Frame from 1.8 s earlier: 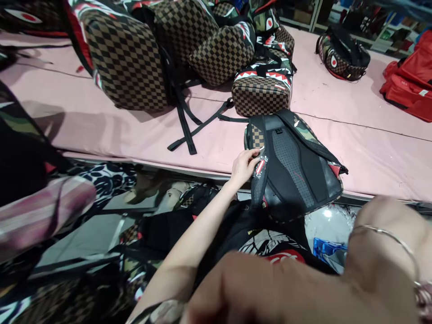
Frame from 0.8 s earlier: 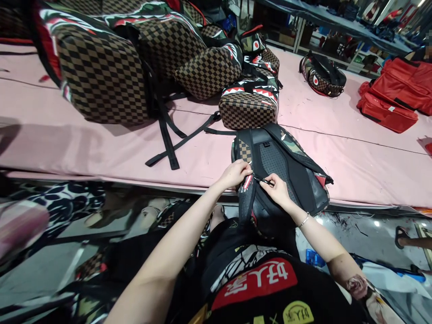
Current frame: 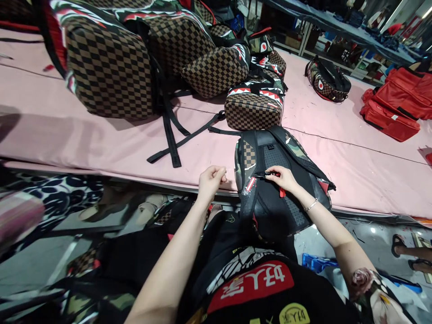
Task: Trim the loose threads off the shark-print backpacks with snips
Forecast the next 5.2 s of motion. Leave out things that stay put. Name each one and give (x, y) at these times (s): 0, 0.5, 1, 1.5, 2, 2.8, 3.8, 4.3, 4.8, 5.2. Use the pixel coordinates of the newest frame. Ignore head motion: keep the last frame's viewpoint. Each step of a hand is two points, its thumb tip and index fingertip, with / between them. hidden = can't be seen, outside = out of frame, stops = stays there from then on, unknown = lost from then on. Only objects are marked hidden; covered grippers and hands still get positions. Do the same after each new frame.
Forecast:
shark-print backpack with black padded back: (279, 180) (277, 183) (278, 183) (278, 182) (278, 184) (277, 186) (277, 185) (276, 185) (275, 187) (273, 187)
thread snips with red ribbon: (267, 175) (263, 169) (260, 167) (259, 164) (255, 168) (249, 177) (265, 172) (259, 171) (255, 168) (254, 171)
left hand: (226, 170)/(226, 170) (246, 180)/(245, 182) (247, 179)/(247, 182) (245, 179)/(246, 182) (245, 180)/(246, 183) (244, 180)/(244, 182) (238, 195)/(238, 189) (244, 199)/(244, 185) (240, 198)/(242, 183) (240, 198)/(242, 183)
right hand: (267, 177)/(266, 173) (262, 173)/(263, 170) (260, 172)/(261, 169) (260, 171)/(260, 167) (256, 175)/(256, 172) (252, 184)/(250, 179) (266, 174)/(266, 169) (259, 173)/(258, 168) (253, 174)/(254, 169) (253, 175)/(253, 171)

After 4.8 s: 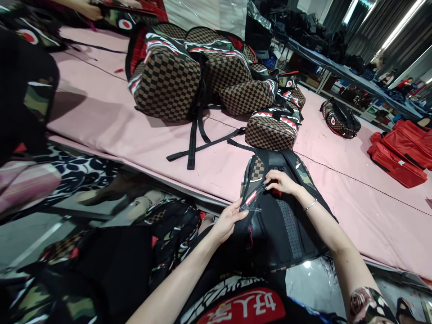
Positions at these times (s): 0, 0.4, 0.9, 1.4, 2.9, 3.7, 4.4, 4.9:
thread snips with red ribbon: (267, 184) (266, 187) (265, 186) (266, 183) (257, 197) (254, 210) (265, 220) (280, 263)
left hand: (250, 212)/(253, 197) (250, 212)/(253, 197) (248, 210)/(252, 194) (247, 210)/(251, 192) (251, 214)/(254, 195) (244, 208)/(243, 208) (231, 218)/(231, 216) (212, 253)/(217, 240)
right hand: (265, 189)/(266, 185) (264, 191)/(265, 186) (265, 188)/(265, 183) (266, 187)/(265, 182) (256, 199)/(258, 196) (258, 214)/(260, 211) (266, 224)/(268, 221) (277, 267)/(280, 261)

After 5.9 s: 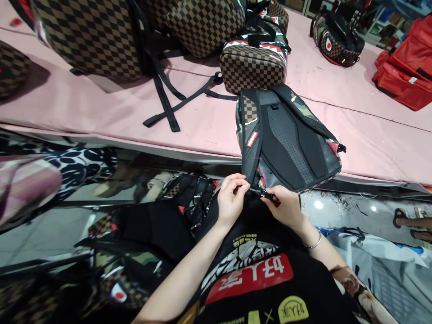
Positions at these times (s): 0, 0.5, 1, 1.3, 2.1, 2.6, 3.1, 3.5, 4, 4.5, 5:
shark-print backpack with black padded back: (286, 141) (289, 142) (289, 141) (289, 141) (294, 148) (283, 148) (282, 142) (285, 141) stops
thread snips with red ribbon: (266, 194) (268, 192) (267, 188) (267, 187) (279, 175) (263, 181) (257, 189) (253, 170) (249, 167) (245, 168) (281, 162)
left hand: (246, 184)/(247, 186) (248, 184)/(247, 187) (248, 184)/(247, 184) (249, 184)/(248, 182) (261, 188)/(252, 180) (234, 184)/(235, 181) (221, 161)/(226, 156) (227, 164)/(233, 158) (228, 164)/(233, 158) (230, 166)/(235, 159) (213, 160)/(213, 157)
right hand: (264, 198)/(266, 195) (267, 194)/(270, 195) (263, 193)/(267, 189) (264, 192)/(268, 188) (278, 179)/(278, 175) (255, 184)/(257, 177) (253, 194)/(251, 183) (253, 172)/(249, 166) (252, 167)/(248, 165) (247, 168)/(242, 168) (271, 166)/(274, 157)

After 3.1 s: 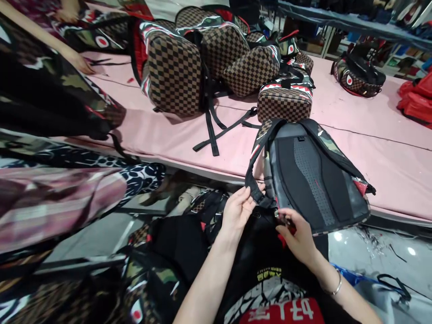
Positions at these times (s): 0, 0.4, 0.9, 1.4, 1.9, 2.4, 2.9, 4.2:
thread snips with red ribbon: (284, 221) (281, 201) (278, 198) (274, 198) (306, 195) (310, 232) (310, 235) (308, 230)
left hand: (253, 189)/(257, 185) (256, 193)/(262, 187) (257, 193)/(262, 187) (259, 195)/(264, 188) (244, 188)/(242, 183) (258, 221)/(255, 210) (269, 216)/(267, 209) (233, 230)/(228, 204)
right hand: (280, 225)/(278, 214) (281, 203)/(277, 197) (281, 198)/(277, 196) (276, 199)/(271, 198) (297, 198)/(299, 190) (306, 232)/(303, 231) (308, 233)/(304, 232) (304, 231)/(304, 221)

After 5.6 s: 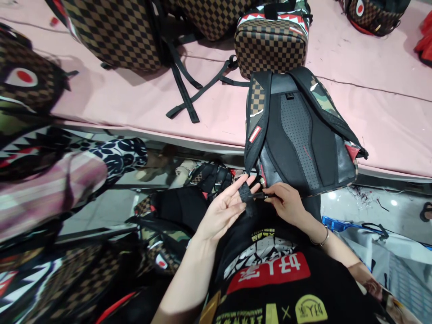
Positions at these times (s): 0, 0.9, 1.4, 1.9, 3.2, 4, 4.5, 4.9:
thread snips with red ribbon: (263, 195) (273, 189) (267, 191) (267, 191) (303, 204) (283, 206) (287, 206) (368, 164)
left hand: (248, 204)/(249, 177) (247, 193)/(254, 196) (252, 199)/(258, 198) (255, 199)/(261, 201) (270, 204)/(270, 205) (270, 199)/(264, 201) (268, 204)/(263, 210) (296, 204)/(307, 181)
right hand: (267, 197)/(263, 194) (273, 194)/(271, 188) (272, 191)/(267, 186) (271, 192)/(266, 189) (302, 208)/(300, 201) (286, 210)/(286, 206) (289, 211)/(289, 207) (364, 173)/(356, 169)

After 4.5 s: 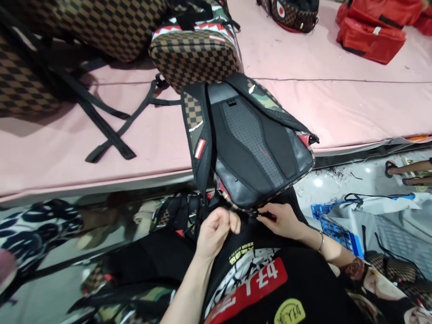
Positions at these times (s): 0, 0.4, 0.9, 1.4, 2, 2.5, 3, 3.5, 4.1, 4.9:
shark-print backpack with black padded back: (246, 142) (245, 142) (219, 146) (204, 165) (205, 162) (209, 160) (211, 161) stops
thread snips with red ribbon: (258, 214) (323, 149) (298, 156) (260, 206) (252, 176) (283, 190) (268, 203) (263, 194) (264, 196) (264, 209)
left hand: (231, 221)/(229, 229) (267, 209)/(270, 183) (193, 209)/(206, 190) (243, 187)/(238, 184) (235, 180)/(237, 187) (242, 200)/(248, 191) (251, 202)/(253, 199) (244, 202)/(246, 207) (243, 203)/(242, 208) (257, 189)/(246, 205)
right hand: (261, 219)/(260, 214) (321, 158)/(316, 156) (288, 169)/(290, 161) (246, 222)/(256, 208) (256, 179)/(261, 178) (276, 200)/(274, 189) (259, 215)/(260, 206) (270, 198)/(269, 195) (268, 199)/(267, 196) (258, 216)/(257, 207)

